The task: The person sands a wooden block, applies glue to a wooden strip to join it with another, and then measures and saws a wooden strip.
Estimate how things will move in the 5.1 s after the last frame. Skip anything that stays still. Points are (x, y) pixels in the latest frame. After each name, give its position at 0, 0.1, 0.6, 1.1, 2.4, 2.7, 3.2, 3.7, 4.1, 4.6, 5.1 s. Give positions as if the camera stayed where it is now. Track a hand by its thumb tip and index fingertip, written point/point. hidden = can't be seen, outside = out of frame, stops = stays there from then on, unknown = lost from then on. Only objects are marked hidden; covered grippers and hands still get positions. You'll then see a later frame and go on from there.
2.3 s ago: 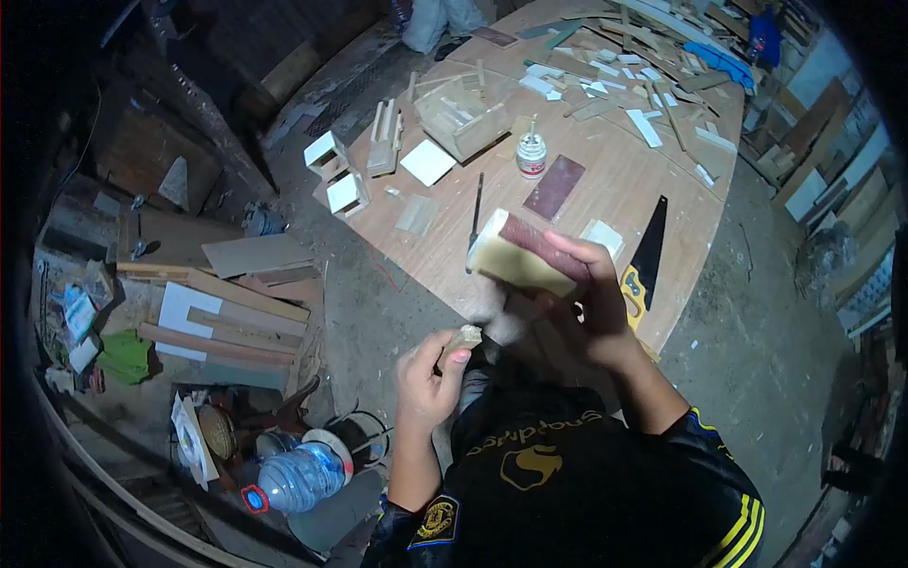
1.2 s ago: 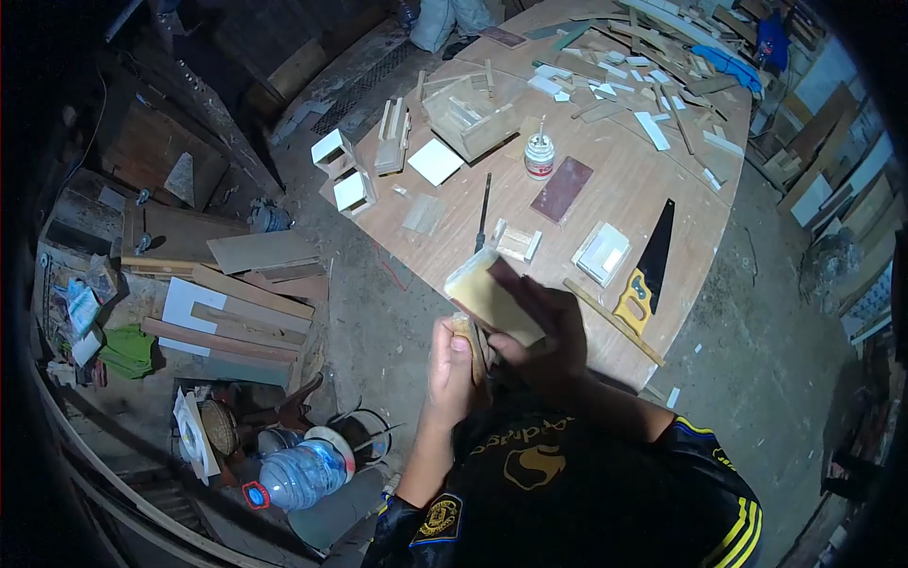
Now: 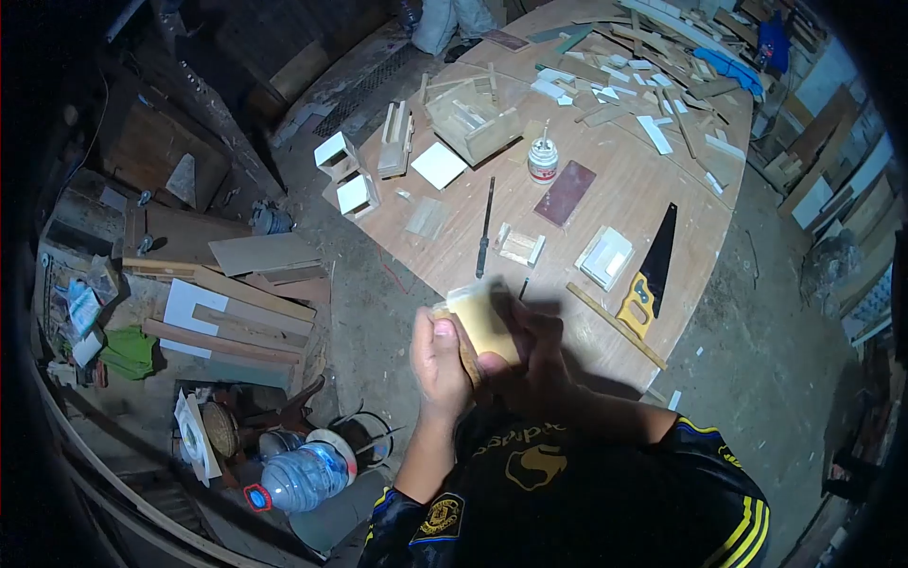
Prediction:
sanding block wrapped in maroon sandpaper: (487, 325) (489, 318) (472, 332) (495, 275) (477, 332) (478, 333) (476, 321) (485, 319) (467, 302) (486, 269) (460, 296)
short wooden strip: (461, 345) (464, 343) (447, 349) (463, 351) hidden (472, 366) (474, 360) (461, 353) (482, 351) (444, 347) (444, 341)
left hand: (446, 322)/(460, 321) (447, 323)/(464, 322) (416, 327)/(443, 316) (460, 343)/(461, 338) (453, 362)/(465, 351) (478, 365)/(477, 348) (472, 365)/(474, 351) (459, 359)/(463, 342) (486, 355)/(483, 337) (429, 353)/(454, 339) (424, 346)/(448, 339)
right hand: (484, 362)/(509, 302) (484, 356)/(511, 296) (476, 367)/(493, 319) (497, 308)/(516, 249) (497, 358)/(465, 298) (500, 361)/(461, 309) (494, 348)/(468, 290) (502, 345)/(472, 289) (487, 329)/(448, 277) (492, 305)/(480, 239) (470, 317)/(445, 261)

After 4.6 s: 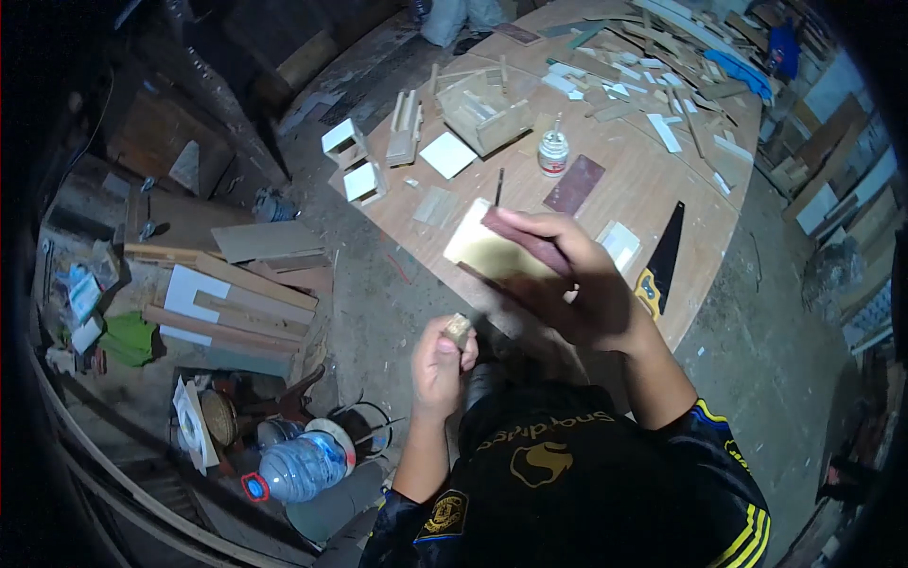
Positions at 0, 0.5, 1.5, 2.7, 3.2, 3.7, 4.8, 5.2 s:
sanding block wrapped in maroon sandpaper: (508, 251) (479, 279) (410, 306) (483, 297) (476, 282) (510, 282) (429, 317) (542, 343)
short wooden strip: (457, 334) (456, 327) hidden (416, 241) (399, 254) (465, 315) (431, 344) (408, 321)
left hand: (443, 339)/(466, 326) (436, 332)/(459, 326) (406, 320)/(411, 316) (392, 197)/(415, 203) (368, 232)/(391, 230) (438, 315)/(455, 296) (403, 315)/(442, 314) (386, 315)/(413, 338)
right hand: (512, 289)/(503, 220) (487, 302)/(465, 243) (436, 337)/(404, 291) (468, 318)/(518, 280) (463, 289)/(524, 267) (497, 298)/(552, 269) (422, 348)/(439, 293) (527, 365)/(585, 326)

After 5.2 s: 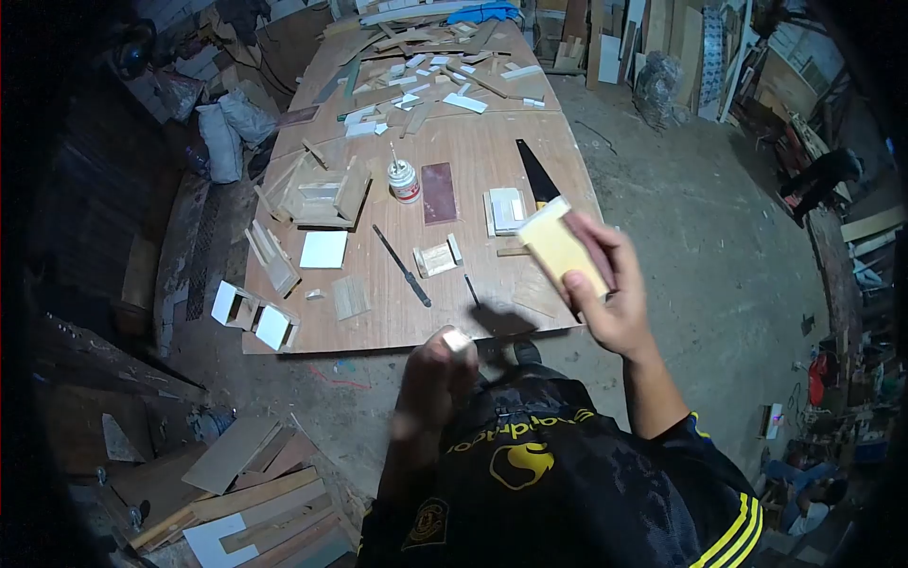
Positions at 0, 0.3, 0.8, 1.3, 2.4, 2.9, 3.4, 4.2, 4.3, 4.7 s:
sanding block wrapped in maroon sandpaper: (566, 253) (559, 283) (567, 242) (560, 254) (592, 263) (590, 227) (581, 221) (558, 208) (578, 199) (608, 196)
short wooden strip: (455, 346) (479, 320) (514, 313) (520, 311) (549, 300) (547, 288) (533, 282) (539, 263) (547, 262) (563, 249)
left hand: (443, 350)/(463, 364) (448, 316)/(492, 328) (512, 311)/(522, 325) (516, 311)/(524, 330) (561, 310)/(551, 286) (556, 298)/(542, 283) (531, 287)/(534, 294) (515, 240)/(545, 277) (525, 239)/(551, 279) (554, 232)/(567, 268)
right hand: (572, 275)/(580, 217) (555, 321)/(586, 257) (561, 282)/(574, 240) (565, 293)/(578, 253) (594, 292)/(596, 231) (599, 247)/(603, 193) (584, 249)/(587, 192) (576, 231)/(569, 190) (581, 225)/(577, 183) (625, 206)/(602, 173)

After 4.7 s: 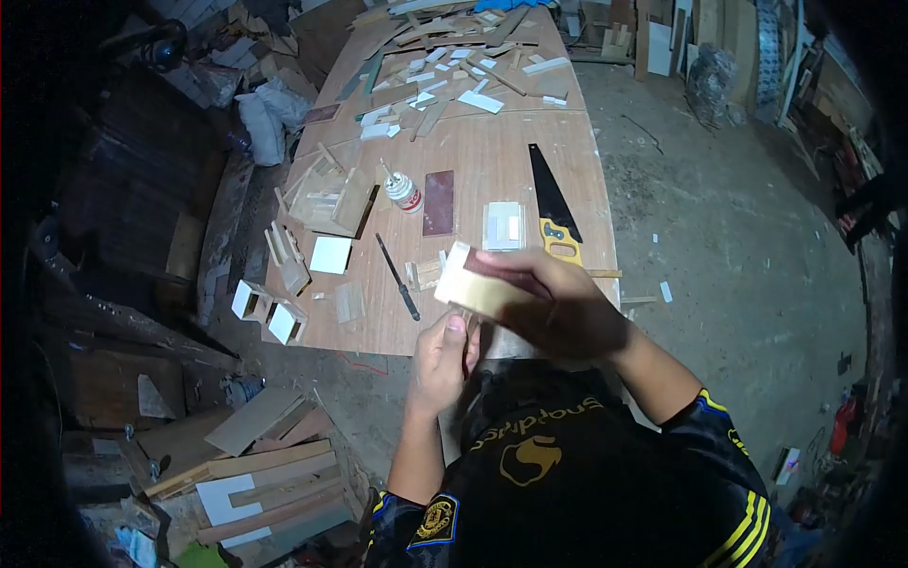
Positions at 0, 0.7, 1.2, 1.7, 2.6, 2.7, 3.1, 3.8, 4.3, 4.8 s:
sanding block wrapped in maroon sandpaper: (491, 288) (562, 259) (513, 285) (457, 376) (472, 319) (465, 335) (477, 311) (529, 242) (542, 248) (512, 229)
short wooden strip: (465, 327) (465, 329) (456, 337) (450, 366) (455, 350) (458, 355) (468, 352) (486, 344) (448, 340) (476, 341)
left hand: (448, 312)/(473, 344) (438, 325)/(474, 341) (437, 335)/(468, 350) (426, 351)/(459, 362) (431, 337)/(468, 361) (434, 335)/(470, 360) (442, 330)/(477, 361) (457, 324)/(495, 358) (429, 340)/(465, 351) (444, 327)/(490, 351)
right hand: (513, 303)/(493, 254) (531, 305)/(506, 266) (490, 316)/(463, 265) (476, 358)/(441, 312) (488, 336)/(452, 302) (485, 336)/(450, 304) (490, 323)/(462, 295) (507, 291)/(494, 249) (513, 305)/(492, 265) (496, 278)/(482, 250)

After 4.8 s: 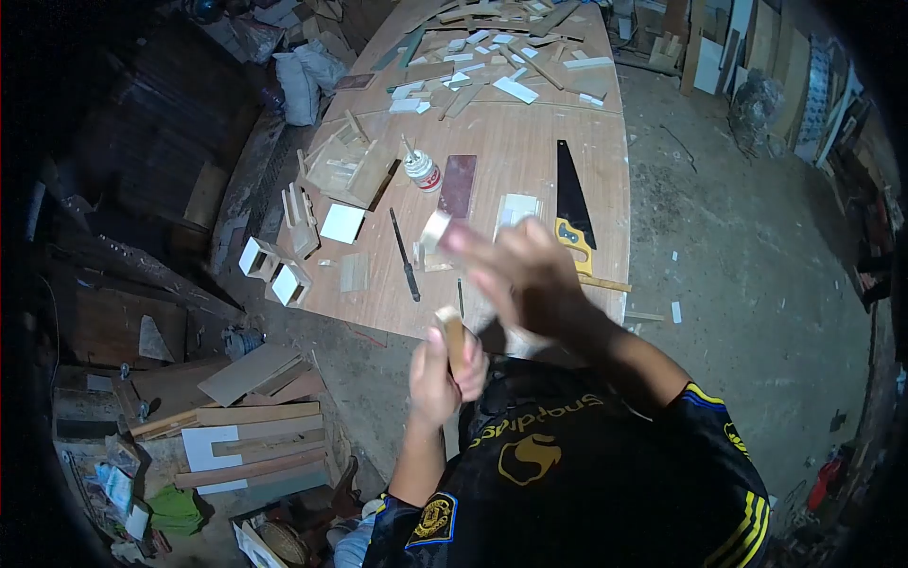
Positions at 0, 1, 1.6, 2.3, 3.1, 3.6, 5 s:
sanding block wrapped in maroon sandpaper: (463, 246) (503, 276) (485, 314) (452, 289) (440, 300) stops
short wooden strip: (453, 341) (426, 328) (414, 307) (365, 263) (414, 286) (433, 293) (514, 324)
left hand: (421, 321)/(466, 353) (401, 305)/(436, 309) (399, 297)/(405, 291) (348, 262)/(359, 256) (409, 279)/(420, 278) (393, 259)/(401, 260) (466, 312)/(470, 317)
right hand: (484, 279)/(470, 249) (504, 301)/(494, 271) (488, 325)/(490, 292) (457, 303)/(464, 277) (413, 304)/(416, 297) (434, 316)/(436, 309) (523, 341)/(534, 321)

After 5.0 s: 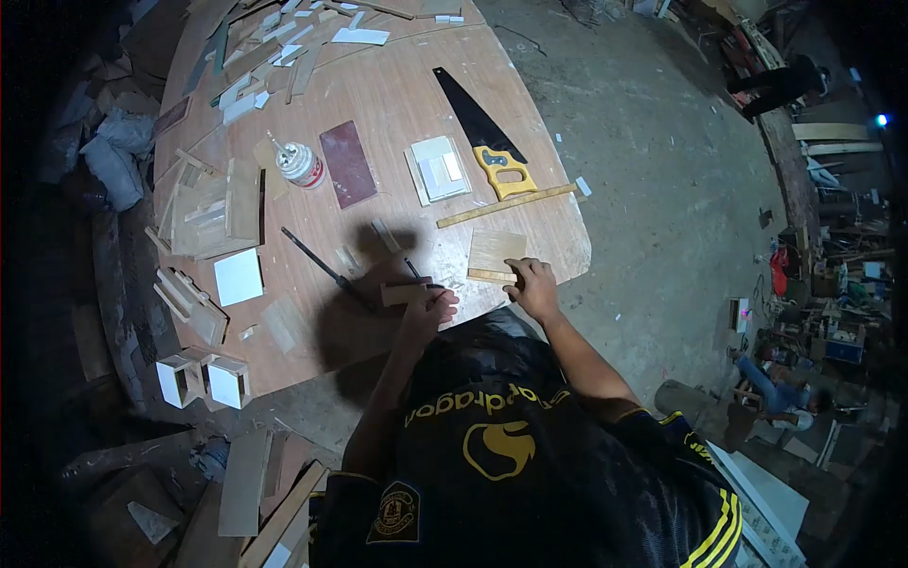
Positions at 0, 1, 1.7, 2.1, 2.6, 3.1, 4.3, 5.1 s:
short wooden strip: (492, 275) (497, 282) (496, 283) (496, 283) (494, 282) (494, 283) (536, 278) (558, 237)
left hand: (447, 292)/(451, 294) (468, 283)/(466, 270) (468, 283)/(468, 273) (468, 281)/(468, 274) (469, 283)/(467, 275) (468, 285)/(468, 278) (491, 272)/(463, 246) (503, 266)/(462, 252)
right hand: (510, 286)/(512, 262) (518, 290)/(521, 280) (519, 294)/(520, 283) (520, 294)/(521, 281) (521, 291)/(521, 281) (521, 292)/(521, 283) (549, 295)/(558, 289) (570, 255)/(579, 248)

